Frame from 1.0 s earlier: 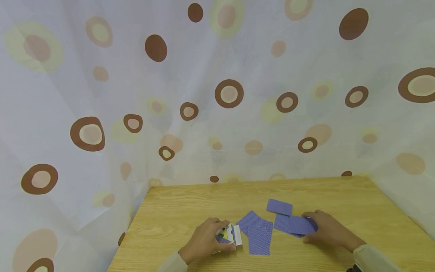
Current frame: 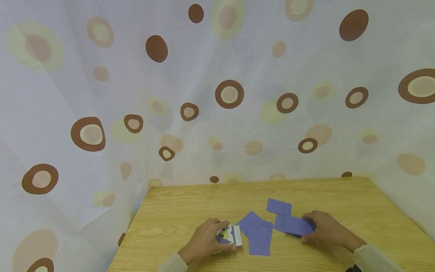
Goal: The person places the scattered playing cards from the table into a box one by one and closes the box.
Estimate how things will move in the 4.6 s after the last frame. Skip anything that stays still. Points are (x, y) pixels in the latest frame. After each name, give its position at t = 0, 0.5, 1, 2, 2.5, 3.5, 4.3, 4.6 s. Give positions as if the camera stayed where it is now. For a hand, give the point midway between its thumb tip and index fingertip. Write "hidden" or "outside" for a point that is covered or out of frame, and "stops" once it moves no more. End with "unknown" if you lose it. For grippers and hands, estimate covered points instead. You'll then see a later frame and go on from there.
blue-backed playing card: (300, 227) (295, 227) (292, 227) (285, 227) (279, 226) (269, 228) (261, 228) (257, 229)
right hand: (303, 226) (298, 227) (295, 226) (288, 226) (283, 225) (273, 226) (265, 226) (262, 226)

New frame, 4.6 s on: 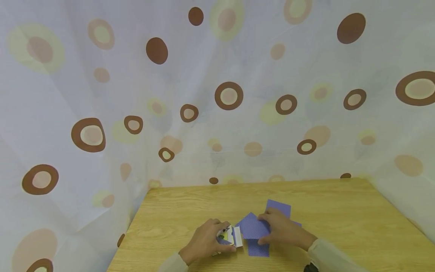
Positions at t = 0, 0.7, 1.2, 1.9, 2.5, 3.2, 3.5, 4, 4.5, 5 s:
blue-backed playing card: (256, 230) (252, 229) (247, 232) (246, 234) (244, 235) (242, 233) (243, 232) (239, 236) (237, 236) hidden
right hand: (261, 227) (257, 227) (252, 230) (250, 231) (245, 232) (242, 229) (245, 229) (239, 234) stops

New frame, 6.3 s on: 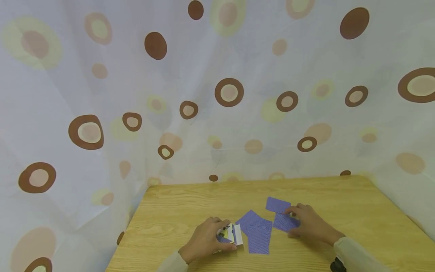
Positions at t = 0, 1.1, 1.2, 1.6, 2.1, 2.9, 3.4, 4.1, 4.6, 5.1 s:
blue-backed playing card: (286, 224) (289, 226) (289, 226) (287, 227) (287, 224) (282, 221) (278, 220) (271, 221) (268, 223) (265, 224)
right hand: (287, 222) (295, 224) (294, 224) (292, 224) (292, 222) (288, 220) (283, 219) (277, 219) (274, 220) (271, 221)

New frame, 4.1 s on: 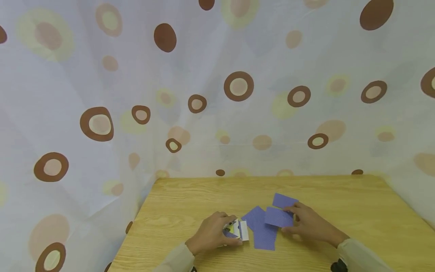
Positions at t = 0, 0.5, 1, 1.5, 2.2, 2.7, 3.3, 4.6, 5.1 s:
blue-backed playing card: (279, 218) (275, 220) (272, 221) (269, 222) (261, 223) (256, 227) (255, 229) (257, 228) (256, 232)
right hand: (284, 217) (281, 218) (278, 218) (274, 220) (268, 221) (263, 223) (260, 225) (264, 225) (261, 228)

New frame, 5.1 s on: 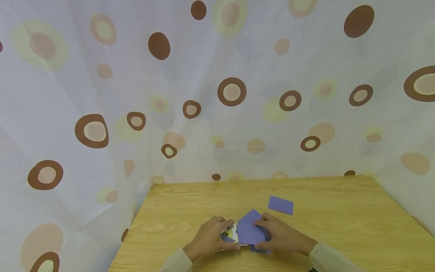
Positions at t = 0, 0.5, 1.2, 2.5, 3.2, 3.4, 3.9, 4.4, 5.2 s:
blue-backed playing card: (251, 234) (249, 234) (244, 234) (240, 234) hidden hidden hidden hidden hidden
right hand: (257, 230) (251, 229) (244, 230) (246, 229) (244, 233) (247, 226) (271, 208) (283, 204) (286, 203)

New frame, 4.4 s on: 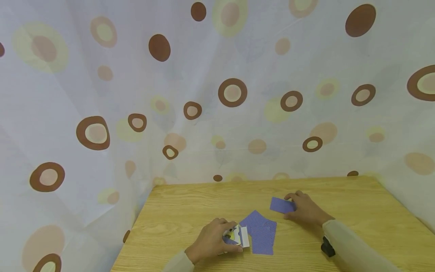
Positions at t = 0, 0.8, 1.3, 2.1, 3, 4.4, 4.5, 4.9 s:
blue-backed playing card: (283, 206) (284, 205) (284, 207) (285, 207) (282, 210) (273, 217) (273, 217) (270, 219)
right hand: (285, 205) (288, 205) (288, 206) (289, 205) (284, 210) (277, 215) (277, 216) (275, 218)

